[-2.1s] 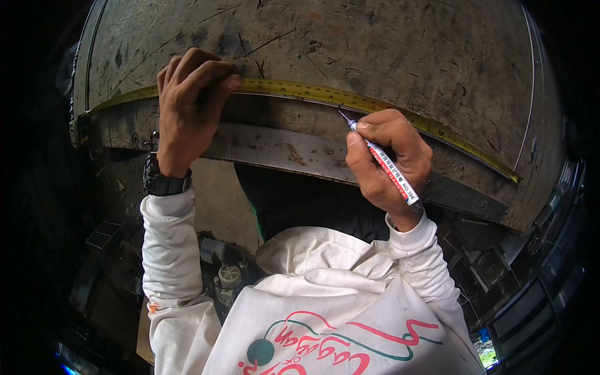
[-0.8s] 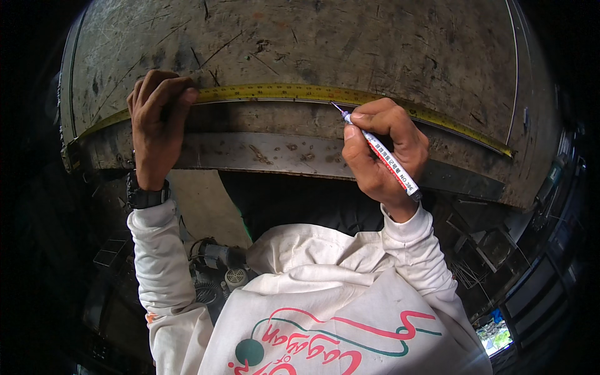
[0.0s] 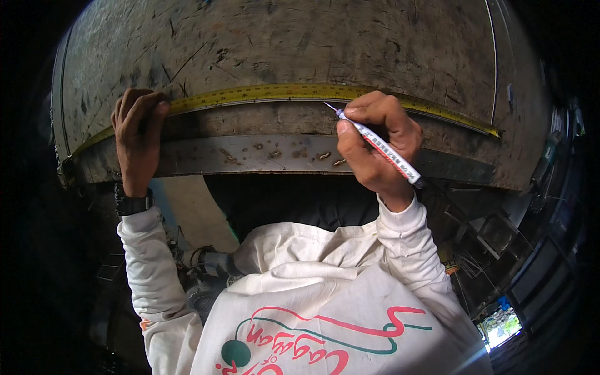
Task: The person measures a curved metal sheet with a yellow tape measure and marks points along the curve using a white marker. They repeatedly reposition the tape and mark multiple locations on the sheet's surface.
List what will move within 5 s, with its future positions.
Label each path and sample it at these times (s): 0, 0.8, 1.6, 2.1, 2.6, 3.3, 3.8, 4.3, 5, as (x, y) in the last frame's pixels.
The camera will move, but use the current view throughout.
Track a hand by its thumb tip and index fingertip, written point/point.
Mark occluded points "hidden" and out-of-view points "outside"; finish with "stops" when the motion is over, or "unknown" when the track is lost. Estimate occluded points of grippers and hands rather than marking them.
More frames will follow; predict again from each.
white marker pen: (379, 145) (376, 146) (416, 151) (404, 146) (403, 146) (448, 156) (428, 150) (428, 151) (450, 153)
yellow tape measure: (291, 91) (290, 92) (311, 90) (310, 92) (308, 91) (313, 92) (309, 93) (310, 92) (303, 92)
left hand: (163, 104)/(160, 99) (164, 107)/(160, 102) (159, 106)/(156, 101) (158, 107)/(155, 102) (158, 107)/(155, 102) (153, 108)/(151, 103) stops
right hand: (342, 127)/(354, 121) (339, 123)/(352, 119) (384, 133)/(394, 124) (370, 124)/(381, 122) (370, 125)/(381, 121) (421, 134)/(432, 128) (396, 125)/(407, 124) (396, 126)/(406, 125) (422, 128)/(430, 128)

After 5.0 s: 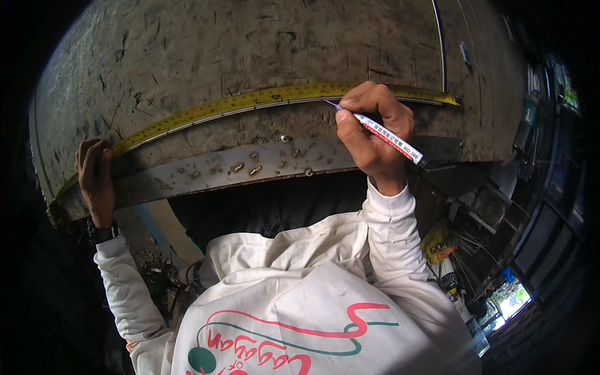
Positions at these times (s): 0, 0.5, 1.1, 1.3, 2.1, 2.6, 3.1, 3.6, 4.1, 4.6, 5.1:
white marker pen: (382, 134) (379, 134) (427, 126) (410, 129) (468, 131) (425, 126) (470, 136) (444, 128) (456, 133) (461, 131) (451, 129)
yellow tape measure: (239, 101) (240, 101) (233, 103) (234, 102) (230, 102) (225, 101) (225, 101) (216, 100) stops
left hand: (105, 150)/(105, 145) (104, 151)/(104, 145) (102, 151)/(102, 146) (102, 152)/(101, 147) (100, 154)/(99, 147) (97, 155)/(96, 148) stops
right hand: (342, 114)/(352, 111) (337, 114)/(349, 113) (396, 107)/(403, 102) (372, 110)/(381, 110) (452, 108)/(460, 100) (391, 109)/(400, 108) (449, 115)/(455, 107) (413, 110)/(418, 107) (428, 114)/(432, 112) (437, 115)/(439, 108) (426, 113)/(427, 106)

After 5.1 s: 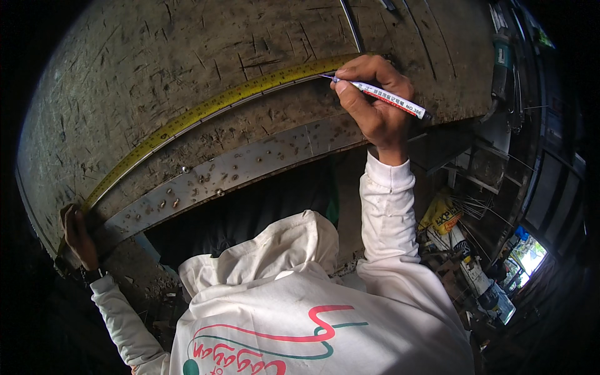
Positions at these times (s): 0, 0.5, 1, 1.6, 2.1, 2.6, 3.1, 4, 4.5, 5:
white marker pen: (382, 95) (387, 94) (439, 102) (408, 93) (410, 93) (431, 91) (402, 85) (431, 90) (414, 78) (405, 72)
yellow tape measure: (164, 134) (165, 132) (166, 133) (164, 135) (161, 135) (183, 117) (176, 111) (176, 120) (170, 129) (167, 129)
left hand: (77, 212)/(76, 207) (77, 212)/(76, 207) (77, 212)/(76, 207) (77, 213)/(75, 208) (76, 212)/(75, 208) (80, 209)/(78, 206) (80, 205)/(80, 202) (82, 208)/(80, 204) (83, 203)/(81, 202) (83, 200)/(81, 199)
right hand: (340, 86)/(342, 78) (346, 83)/(349, 79) (413, 82)/(414, 71) (370, 82)/(372, 75) (374, 81)/(375, 76) (415, 65)/(417, 54) (372, 73)/(371, 65) (416, 63)/(413, 50) (392, 54)/(400, 42) (385, 53)/(391, 40)

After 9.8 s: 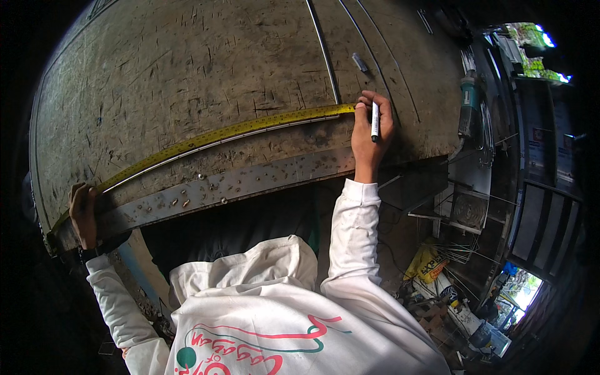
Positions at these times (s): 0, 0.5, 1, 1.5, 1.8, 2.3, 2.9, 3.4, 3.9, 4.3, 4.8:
white marker pen: (375, 121) (375, 121) (375, 121) (373, 119) (367, 117) (368, 117) (363, 114) (376, 115) (377, 127) (368, 122) (357, 123)
yellow tape measure: (190, 143) (191, 143) (192, 142) (192, 140) (193, 141) (196, 144) (193, 144) (203, 135) (181, 139) (200, 131) (189, 124)
left hand: (91, 191)/(89, 189) (91, 191)/(89, 189) (90, 191)/(89, 189) (91, 191)/(89, 189) (91, 191)/(89, 188) (90, 193)/(89, 191) (93, 195)/(92, 192) (99, 186)/(96, 182) (95, 184)/(92, 177) (205, 164)/(204, 153) (301, 126)/(301, 113)
right hand: (361, 103)/(363, 95) (361, 104)/(364, 95) (361, 104)/(364, 95) (349, 105)/(363, 91) (329, 115)/(362, 85) (331, 118)/(361, 87) (327, 121)/(358, 86) (345, 110)/(374, 87) (358, 104)/(366, 93) (344, 113)/(352, 99) (336, 118)/(345, 100)

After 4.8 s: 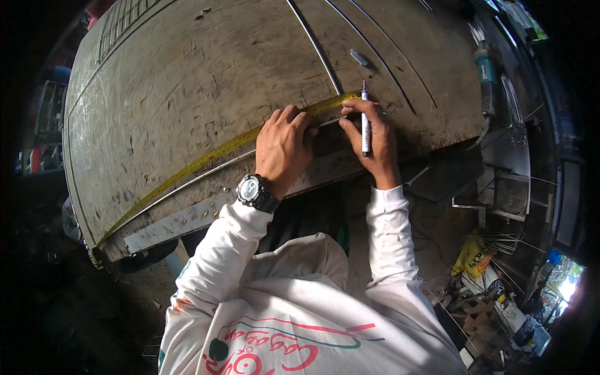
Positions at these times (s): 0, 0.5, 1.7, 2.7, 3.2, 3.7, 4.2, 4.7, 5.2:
white marker pen: (365, 122) (360, 127) (366, 130) (370, 134) (375, 132) stops
bent thin metal rod frame: (227, 164) (228, 161) (222, 164) (214, 171) (210, 173) (210, 174) (208, 175) (259, 146) (204, 175)
left hand: (311, 133)/(309, 121) (317, 125)/(307, 122) (335, 123)/(309, 121) (301, 134)/(281, 141) (286, 141)/(275, 140) (288, 140)/(262, 146) (282, 146)/(263, 146) (245, 159)/(242, 151) (268, 147)/(246, 148)
right hand: (344, 120)/(348, 101) (340, 122)/(344, 108) (345, 119)/(352, 114) (344, 124)/(356, 121) (346, 122)/(358, 120) (346, 125)/(359, 123) (344, 126)/(358, 123) (349, 120)/(363, 120) (349, 122)/(363, 122)

